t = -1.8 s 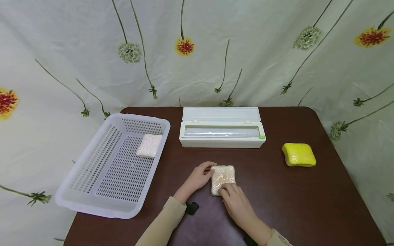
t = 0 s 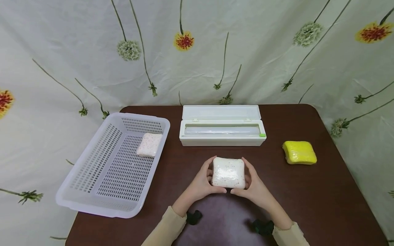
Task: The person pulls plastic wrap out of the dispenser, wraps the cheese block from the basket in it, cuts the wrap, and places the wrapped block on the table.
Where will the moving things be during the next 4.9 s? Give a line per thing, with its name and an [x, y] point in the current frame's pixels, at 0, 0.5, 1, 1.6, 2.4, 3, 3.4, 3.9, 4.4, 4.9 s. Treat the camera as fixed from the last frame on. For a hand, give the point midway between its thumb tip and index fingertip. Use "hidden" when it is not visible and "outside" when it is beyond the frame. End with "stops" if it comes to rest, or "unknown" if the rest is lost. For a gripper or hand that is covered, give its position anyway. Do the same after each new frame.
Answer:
white speckled block in plastic wrap: [228, 173] [243, 168] [304, 170] [308, 172] [301, 173] [302, 180] stops
left hand: [213, 171] [216, 171] [210, 169] [210, 171] [207, 171] [201, 160] [194, 147] [185, 132] stops
right hand: [229, 173] [239, 171] [302, 173] [308, 174] [303, 170] [239, 159] [237, 148] [242, 136] [243, 135] [244, 134]

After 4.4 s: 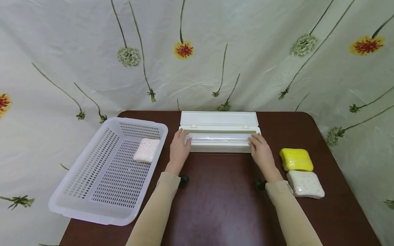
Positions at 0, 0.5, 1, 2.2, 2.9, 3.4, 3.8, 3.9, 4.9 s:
clear plastic wrap sheet: hidden [220, 139] [219, 136] [219, 134] [221, 124] [223, 113] [224, 105] [224, 102] [230, 127]
left hand: [183, 135] [183, 136] [180, 133] [180, 128] [176, 111] [172, 91] [169, 73] [167, 67] [155, 104]
right hand: [241, 141] [242, 140] [244, 133] [243, 129] [250, 109] [260, 92] [269, 74] [274, 68] [299, 115]

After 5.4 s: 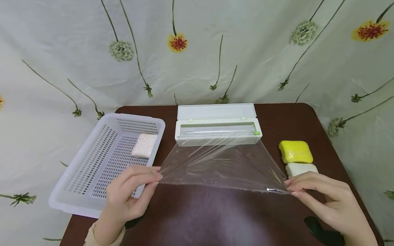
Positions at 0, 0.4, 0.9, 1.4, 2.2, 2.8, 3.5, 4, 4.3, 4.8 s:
clear plastic wrap sheet: [222, 164] [221, 181] [220, 184] stops
left hand: [152, 179] [167, 213] [177, 224] [175, 223] [172, 222] [135, 169] [120, 134] [129, 143] [133, 146] [134, 145]
right hand: [284, 192] [263, 216] [253, 226] [249, 224] [247, 223] stops

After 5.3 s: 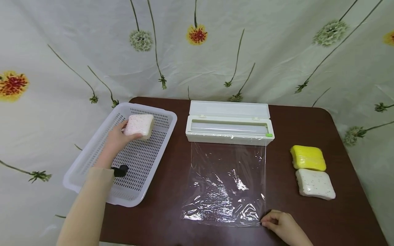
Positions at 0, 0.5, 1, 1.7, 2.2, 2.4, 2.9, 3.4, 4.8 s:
pink speckled block with toasted underside: [139, 126] [140, 124] [185, 152] [225, 183] [227, 183] [226, 180] stops
left hand: [129, 127] [128, 125] [171, 153] [213, 180] [215, 180] [214, 178] [210, 175] [196, 200] [184, 213]
right hand: [253, 223] [252, 219] stops

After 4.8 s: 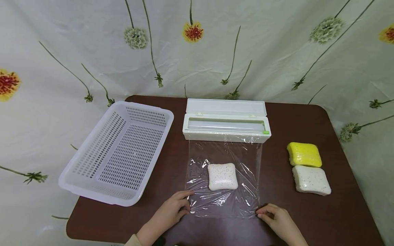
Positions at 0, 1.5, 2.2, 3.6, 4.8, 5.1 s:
clear plastic wrap sheet: [223, 179] [223, 166] stops
left hand: [181, 211] [181, 176] [183, 165] [190, 178] [191, 179] [191, 183]
right hand: [248, 214] [255, 182] [251, 172] [235, 180] [238, 182] [238, 188]

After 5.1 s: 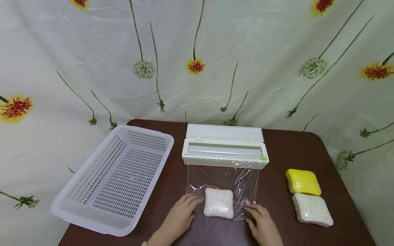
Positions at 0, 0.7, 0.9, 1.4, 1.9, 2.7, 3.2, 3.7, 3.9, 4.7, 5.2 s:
pink speckled block with toasted underside: [219, 203] [219, 203] [219, 203] [219, 201] [221, 193] [222, 177] [221, 174] stops
clear plastic wrap sheet: [222, 191] [222, 191] [222, 190] [222, 188] [223, 183] [224, 177] [223, 174] stops
left hand: [189, 207] [187, 209] [188, 207] [183, 202] [185, 190] [188, 172] [189, 166] [191, 166] [190, 164] [189, 163] [181, 156]
right hand: [238, 215] [240, 216] [241, 216] [245, 213] [249, 201] [247, 178] [244, 172] [243, 168] [242, 167] [243, 166] [252, 158]

